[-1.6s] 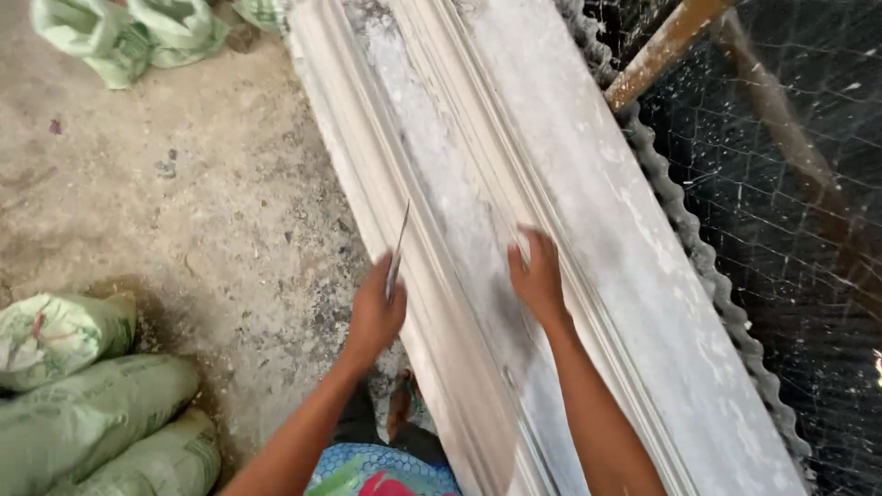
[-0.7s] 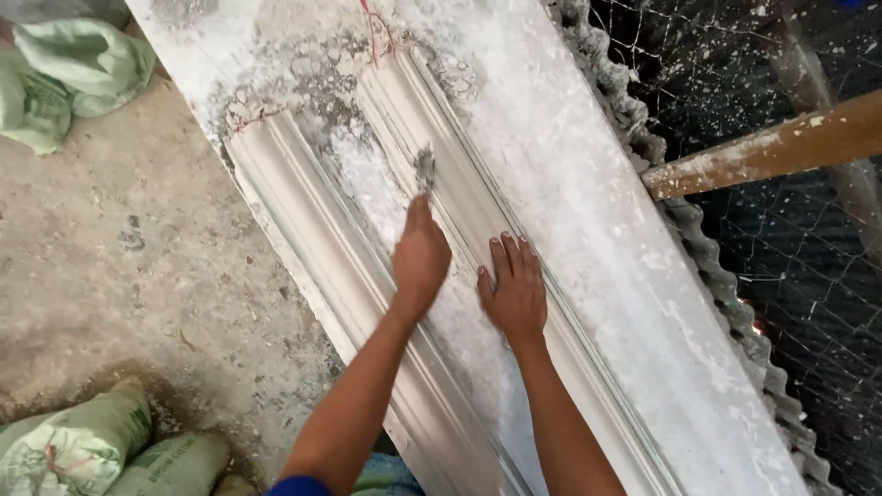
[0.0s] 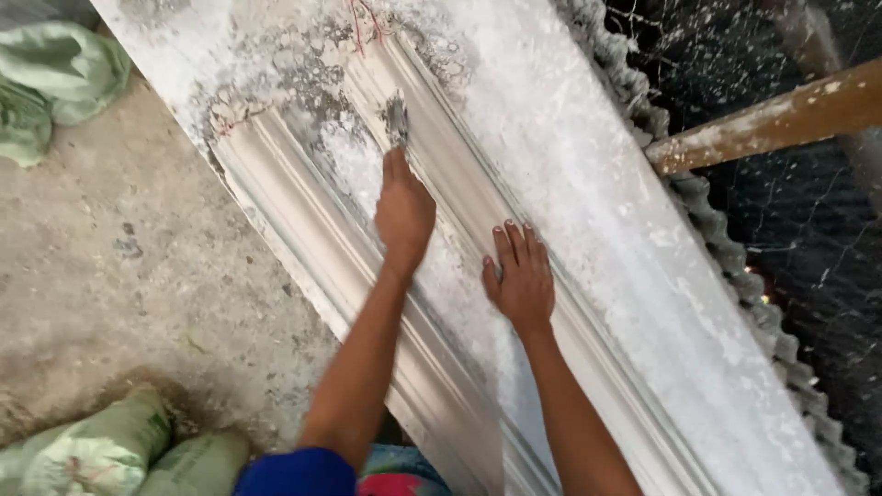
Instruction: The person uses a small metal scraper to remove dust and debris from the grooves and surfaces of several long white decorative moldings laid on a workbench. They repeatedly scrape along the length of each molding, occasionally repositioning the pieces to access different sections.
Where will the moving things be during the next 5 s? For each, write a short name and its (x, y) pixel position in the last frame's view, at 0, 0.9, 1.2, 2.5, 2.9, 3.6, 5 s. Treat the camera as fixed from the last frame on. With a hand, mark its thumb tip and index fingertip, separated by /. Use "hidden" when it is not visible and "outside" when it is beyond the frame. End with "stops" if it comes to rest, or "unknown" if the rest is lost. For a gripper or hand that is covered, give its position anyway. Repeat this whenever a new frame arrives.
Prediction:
small metal scraper: (397, 135) (379, 115) (364, 82) (369, 111) (394, 132) (440, 200) (535, 324)
left hand: (412, 185)/(399, 152) (386, 157)/(377, 127) (369, 132)/(360, 100) (315, 99)/(336, 114) (347, 126)/(365, 140) (392, 186)/(408, 198) (494, 314)/(504, 319)
right hand: (487, 256)/(493, 226) (489, 252)/(494, 222) (487, 253)/(493, 223) (417, 380)/(478, 398) (422, 375)/(479, 397) (421, 365)/(478, 393) outside

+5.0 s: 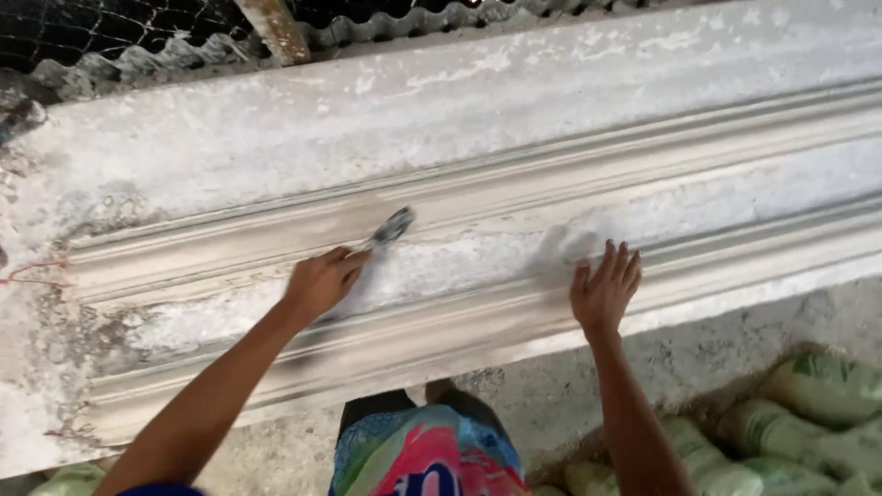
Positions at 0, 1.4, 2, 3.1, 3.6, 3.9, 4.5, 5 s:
small metal scraper: (380, 237) (536, 210) (615, 197) (854, 155) outside outside outside outside
left hand: (351, 270)/(364, 261) (515, 240)/(527, 229) (594, 220)/(601, 216) (829, 179)/(848, 169) outside outside outside outside
right hand: (578, 270)/(606, 246) (593, 271)/(607, 249) (606, 281)/(623, 254) (821, 268)/(824, 233) outside outside outside outside

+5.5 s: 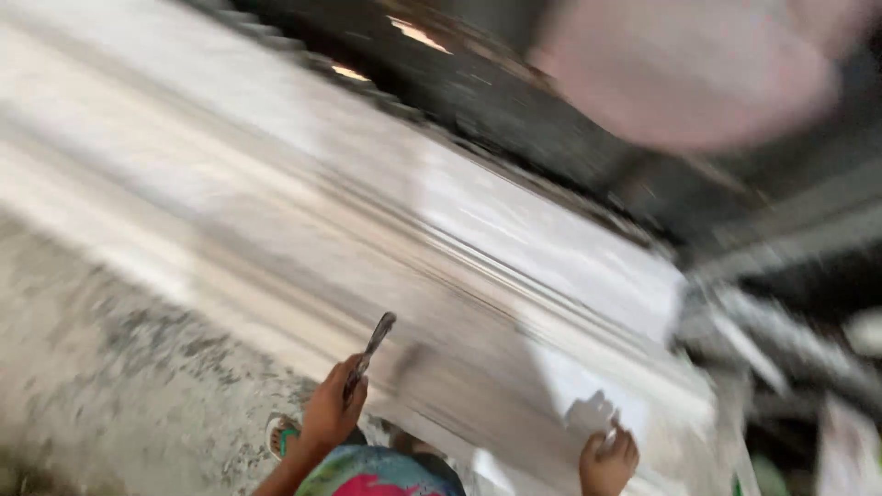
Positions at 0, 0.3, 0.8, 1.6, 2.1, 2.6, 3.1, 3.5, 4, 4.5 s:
small metal scraper: (369, 350) (179, 384) outside outside outside outside outside outside outside outside
left hand: (362, 383)/(363, 357) (178, 415)/(176, 397) outside outside outside outside outside outside outside outside
right hand: (599, 433)/(617, 416) (352, 353)/(355, 337) (0, 313)/(24, 310) outside outside outside outside outside outside outside/(7, 173)

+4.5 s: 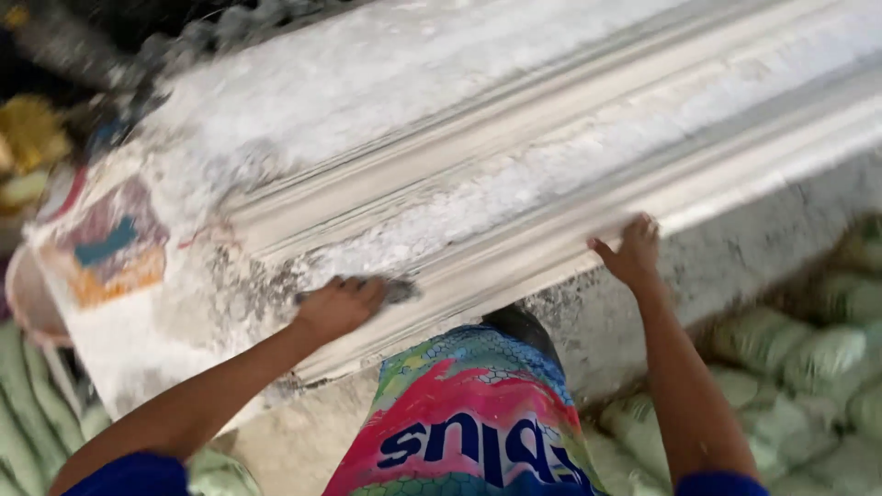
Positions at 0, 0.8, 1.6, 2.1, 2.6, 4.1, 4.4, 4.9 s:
small metal scraper: (378, 292) (501, 226) (743, 127) outside outside outside outside outside
left hand: (375, 303)/(383, 288) (491, 229)/(506, 219) (735, 126)/(746, 119) outside outside outside outside outside
right hand: (585, 239)/(640, 217) (591, 230)/(644, 210) (827, 158)/(829, 155) outside/(876, 118) outside outside outside outside

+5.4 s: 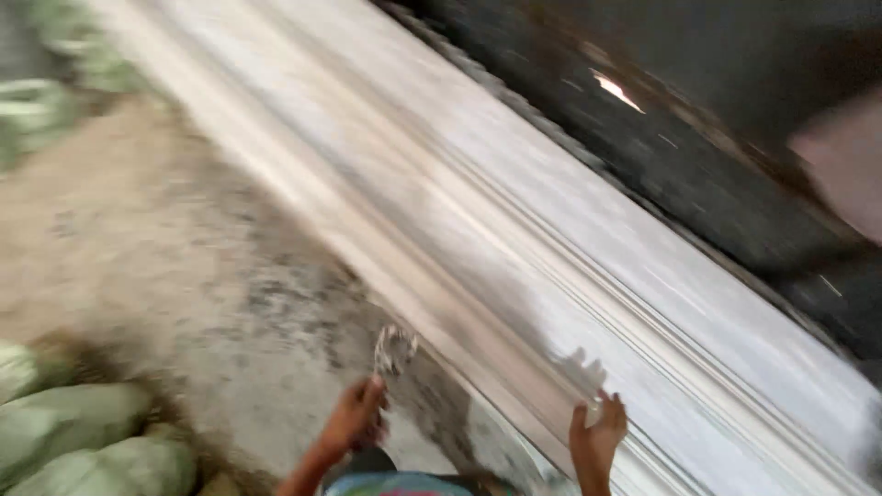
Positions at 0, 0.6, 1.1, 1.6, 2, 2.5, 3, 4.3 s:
small metal scraper: (384, 368) (184, 338) (144, 151) (132, 25) (135, 25) (119, 11) (116, 7) (112, 79)
left hand: (379, 378)/(381, 400) (190, 355)/(192, 349) (147, 165)/(139, 152) (147, 45)/(135, 30) (140, 42)/(131, 27) (129, 32)/(122, 20) (120, 19)/(114, 10) (97, 81)/(111, 94)
right hand: (583, 406)/(602, 392) (313, 246)/(311, 238) (194, 74)/(197, 72) (164, 50)/(165, 33) (160, 46)/(160, 28) (158, 43)/(160, 27) (159, 43)/(159, 26) (165, 49)/(165, 29)

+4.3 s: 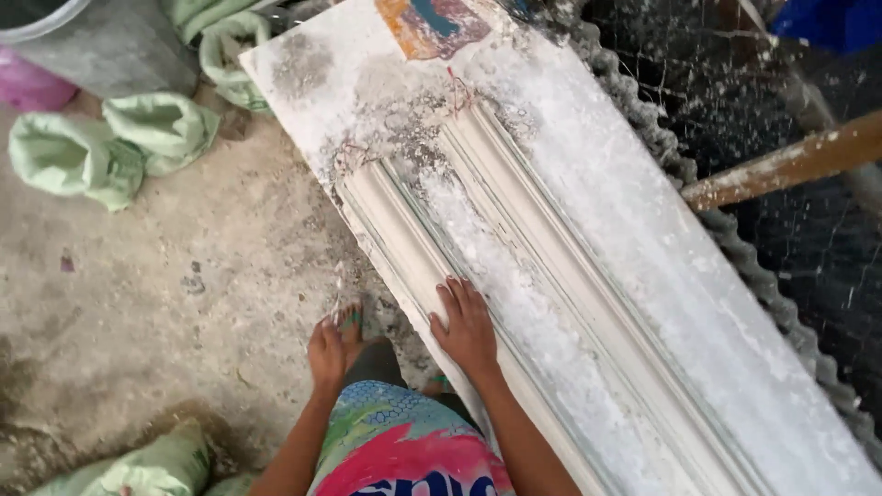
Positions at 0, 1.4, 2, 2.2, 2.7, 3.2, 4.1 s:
small metal scraper: (336, 300) (354, 223) (397, 278) (428, 326) (468, 394) (504, 441) (524, 470)
left hand: (325, 318)/(331, 318) (323, 215)/(340, 225) (363, 272)/(377, 279) (391, 315)/(406, 324) (442, 396)/(432, 390) (471, 433)/(485, 436) (493, 468)/(509, 476)
right hand: (432, 316)/(437, 288) (430, 372)/(452, 389) (430, 373)/(434, 377) (434, 374)/(435, 364) (443, 396)/(442, 377) outside outside

